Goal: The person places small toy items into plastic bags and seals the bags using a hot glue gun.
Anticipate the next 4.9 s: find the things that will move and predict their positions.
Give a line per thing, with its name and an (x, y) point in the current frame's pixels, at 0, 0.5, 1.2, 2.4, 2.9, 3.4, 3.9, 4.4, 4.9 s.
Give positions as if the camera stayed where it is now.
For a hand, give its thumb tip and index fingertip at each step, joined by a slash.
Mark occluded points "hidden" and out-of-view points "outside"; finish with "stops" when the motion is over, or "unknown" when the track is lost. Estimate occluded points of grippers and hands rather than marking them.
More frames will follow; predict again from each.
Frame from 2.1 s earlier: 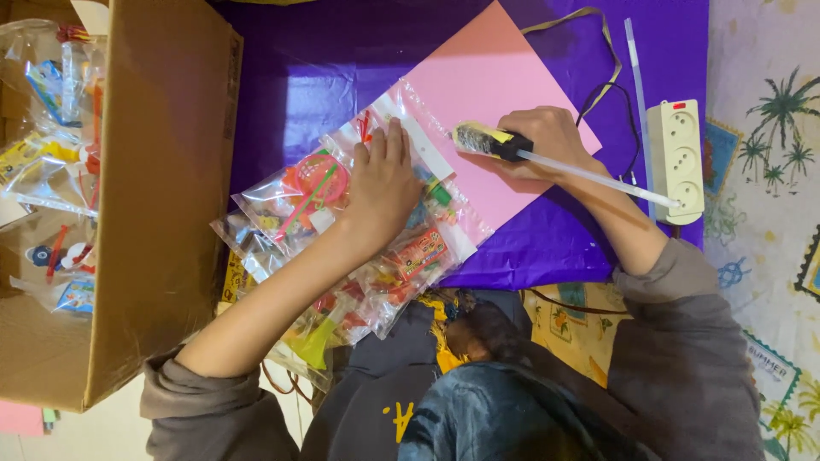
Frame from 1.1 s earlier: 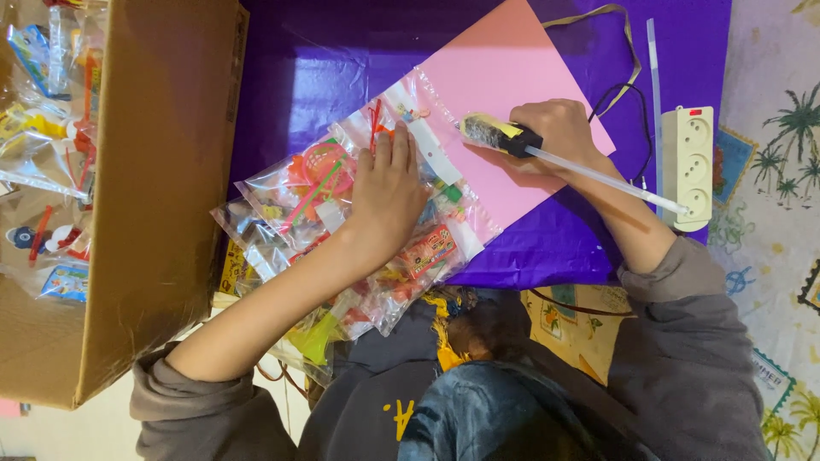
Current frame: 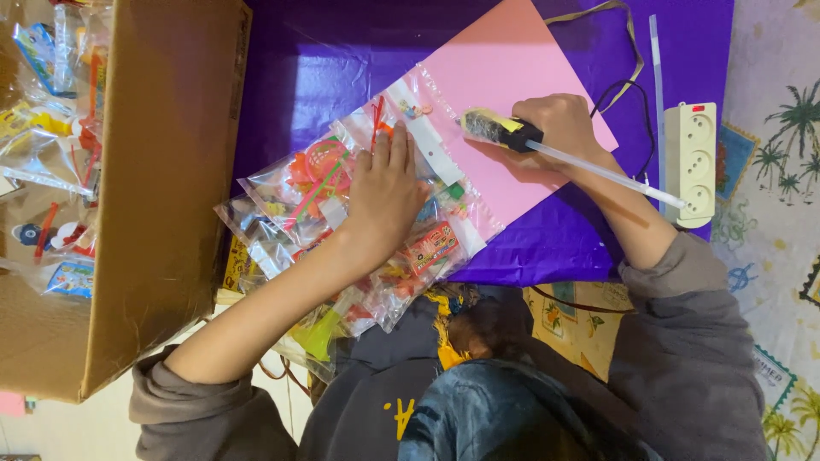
black and yellow hot glue gun: (506, 131) (509, 134) (516, 143) (546, 136) (546, 139) (545, 138) (551, 136) (595, 102) (564, 123)
clear toy bag with white header and blue toy: (402, 187) (403, 188) (400, 181) (419, 173) (423, 180) (433, 176) (429, 179) stops
left hand: (425, 186)/(406, 137) (422, 191)/(401, 142) (422, 180)/(403, 130) (450, 165)/(441, 119) (457, 174)/(445, 131) (450, 160)/(456, 122) (451, 165)/(455, 130) (453, 170)/(453, 145) (460, 167)/(454, 134)
right hand: (490, 144)/(522, 136) (489, 148)/(525, 139) (501, 156)/(531, 148) (544, 154)/(552, 147) (540, 160)/(544, 147) (540, 157)/(546, 147) (544, 154)/(552, 146) (577, 121)/(577, 109) (550, 138)/(554, 141)

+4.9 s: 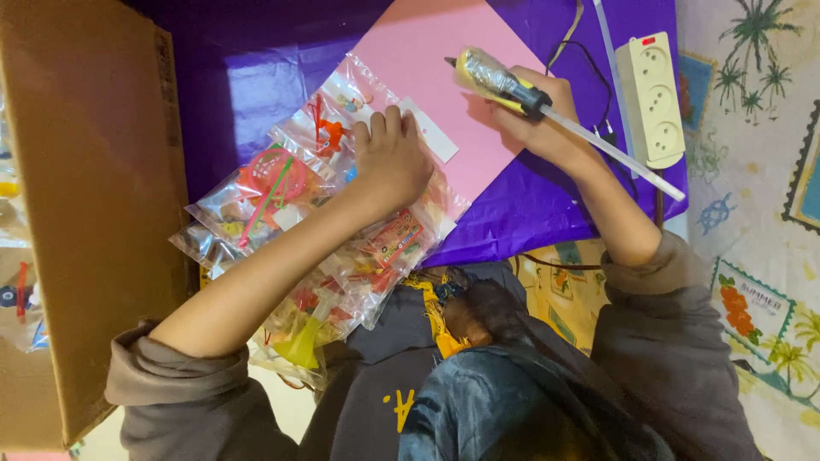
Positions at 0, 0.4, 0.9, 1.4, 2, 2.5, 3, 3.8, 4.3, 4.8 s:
black and yellow hot glue gun: (505, 86) (490, 93) (487, 98) (485, 97) (487, 103) (487, 102) (485, 104) (488, 103) (508, 114) (516, 126)
left hand: (417, 151)/(405, 119) (414, 158)/(405, 123) (421, 167)/(398, 125) (423, 168)/(401, 122) (423, 173)/(404, 159) (425, 169)/(402, 123) (424, 169)/(409, 149) (429, 160)/(405, 126) (426, 179)/(417, 158) (424, 145)/(405, 152)
right hand: (494, 104)/(498, 107) (485, 113)/(488, 115) (484, 122)/(485, 115) (484, 123)/(486, 114) (484, 125)/(484, 117) (485, 126)/(482, 116) (485, 128)/(482, 116) (484, 132)/(488, 116) (501, 133)/(506, 125) (507, 137)/(510, 135)

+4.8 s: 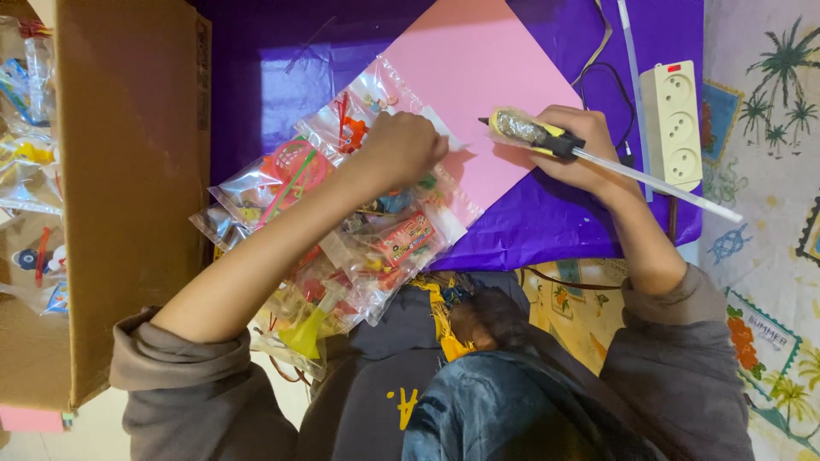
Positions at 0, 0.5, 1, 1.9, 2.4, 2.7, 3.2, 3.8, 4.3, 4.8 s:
black and yellow hot glue gun: (537, 134) (494, 138) (481, 129) (485, 128) (489, 133) (491, 133) (509, 138) (550, 104) (549, 116) (529, 126)
left hand: (444, 146)/(424, 152) (407, 107)/(383, 101) (402, 91)/(381, 97) (406, 85)/(390, 105) (402, 88)/(389, 102) (406, 86)/(391, 105) (433, 105)/(420, 127) (451, 159)/(434, 139) (449, 158)/(438, 139) (444, 163)/(446, 152)
right hand: (526, 145)/(530, 143) (462, 158)/(505, 148) (450, 144)/(509, 137) (455, 144)/(516, 136) (457, 151)/(515, 140) (467, 149)/(521, 141) (514, 162)/(528, 157) (545, 123)/(553, 122) (542, 136)/(549, 131) (522, 146)/(529, 135)

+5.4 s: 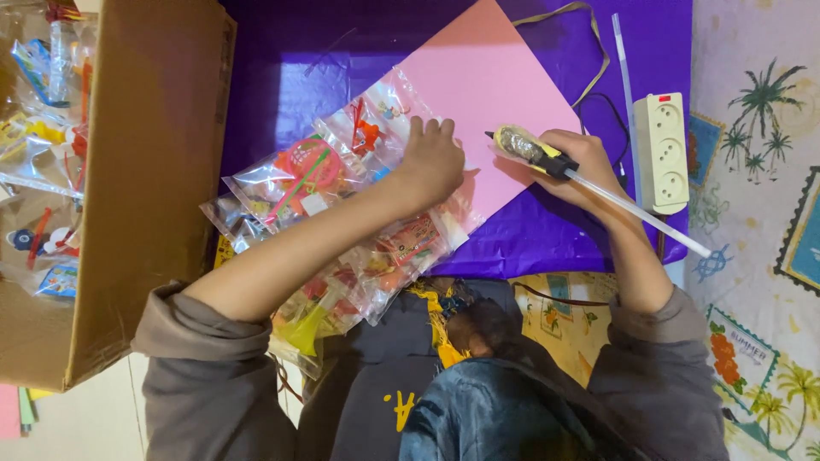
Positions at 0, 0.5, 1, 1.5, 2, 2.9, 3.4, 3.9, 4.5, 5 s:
black and yellow hot glue gun: (537, 152) (517, 167) (499, 154) (501, 155) (502, 156) (507, 160) (530, 161) (539, 169) stops
left hand: (455, 172)/(449, 153) (446, 131)/(425, 153) (450, 120)/(430, 141) (450, 121)/(435, 137) (457, 130)/(439, 141) (455, 145)/(440, 158) (459, 153)/(452, 148) (455, 173)/(447, 143) (457, 184)/(454, 165) (455, 153)/(445, 153)
right hand: (525, 170)/(536, 162) (503, 178)/(516, 166) (494, 176)/(504, 154) (503, 176)/(514, 156) (505, 176)/(517, 155) (518, 183)/(526, 162) (536, 178)/(541, 169) (541, 183)/(542, 175) (534, 184)/(536, 179) (529, 180)/(537, 179)

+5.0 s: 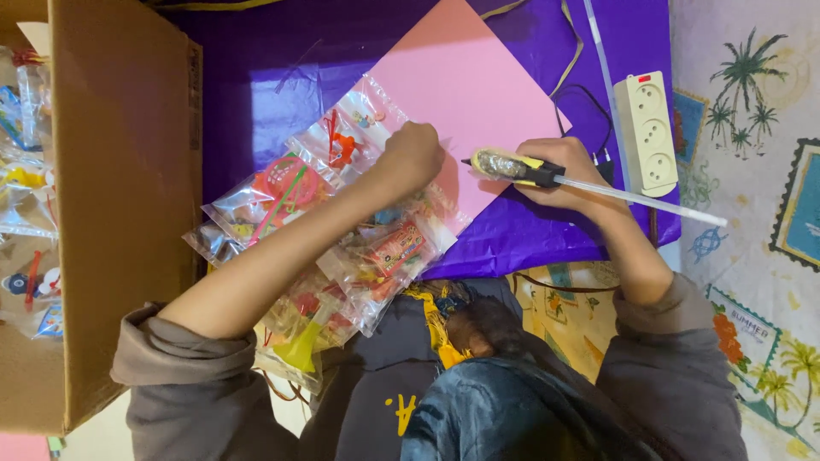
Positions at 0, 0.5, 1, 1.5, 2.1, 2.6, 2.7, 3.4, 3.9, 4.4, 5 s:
black and yellow hot glue gun: (519, 169) (488, 161) (486, 161) (490, 161) (492, 163) (494, 164) (493, 164) (523, 163) (518, 170) (503, 169) (491, 164)
left hand: (438, 156)/(428, 157) (432, 143)/(428, 146) (433, 143)/(430, 148) (435, 140)/(431, 145) (436, 141)/(433, 150) (435, 141)/(432, 152) (436, 143)/(432, 157) (441, 188)/(436, 173) (437, 171)/(443, 168) (435, 152)/(430, 154) (436, 151)/(432, 155)
right hand: (511, 179)/(519, 178) (488, 174)/(497, 164) (487, 176)/(500, 165) (489, 182)/(503, 162) (494, 179)/(506, 165) (499, 173)/(516, 168) (499, 173)/(519, 169) (527, 180)/(530, 171) (521, 184)/(520, 177) (504, 179)/(511, 172) (493, 179)/(505, 169)

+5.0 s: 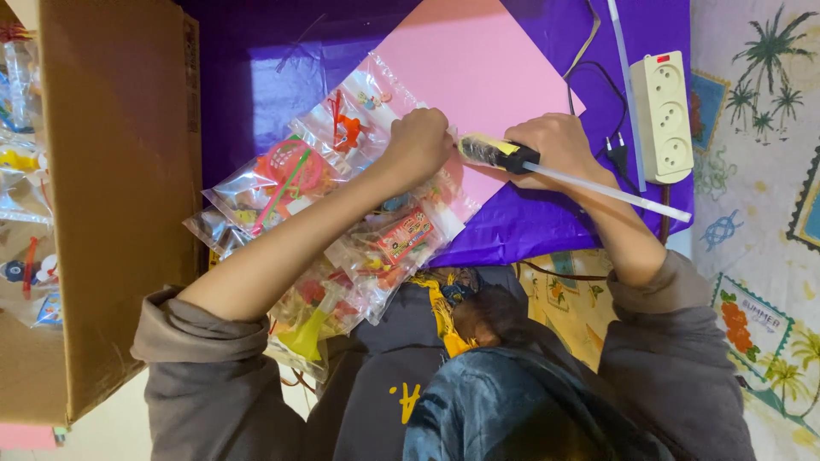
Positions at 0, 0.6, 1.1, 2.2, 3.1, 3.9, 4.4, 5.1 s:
black and yellow hot glue gun: (501, 154) (502, 153) (503, 155) (509, 160) (522, 141) (508, 133) (515, 140) (515, 140)
left hand: (444, 140)/(439, 144) (445, 140)/(442, 142) (446, 136)/(444, 142) (456, 157)/(445, 163) (460, 191)/(450, 162) (455, 180)/(447, 154) (449, 177)/(449, 167) (452, 201)/(456, 165)
right hand: (502, 169)/(515, 159) (505, 161)/(522, 157) (512, 159)/(527, 159) (521, 169)/(536, 165) (518, 158)/(522, 153) (539, 151)/(517, 117) (584, 324)/(558, 325) (510, 261)/(505, 262)

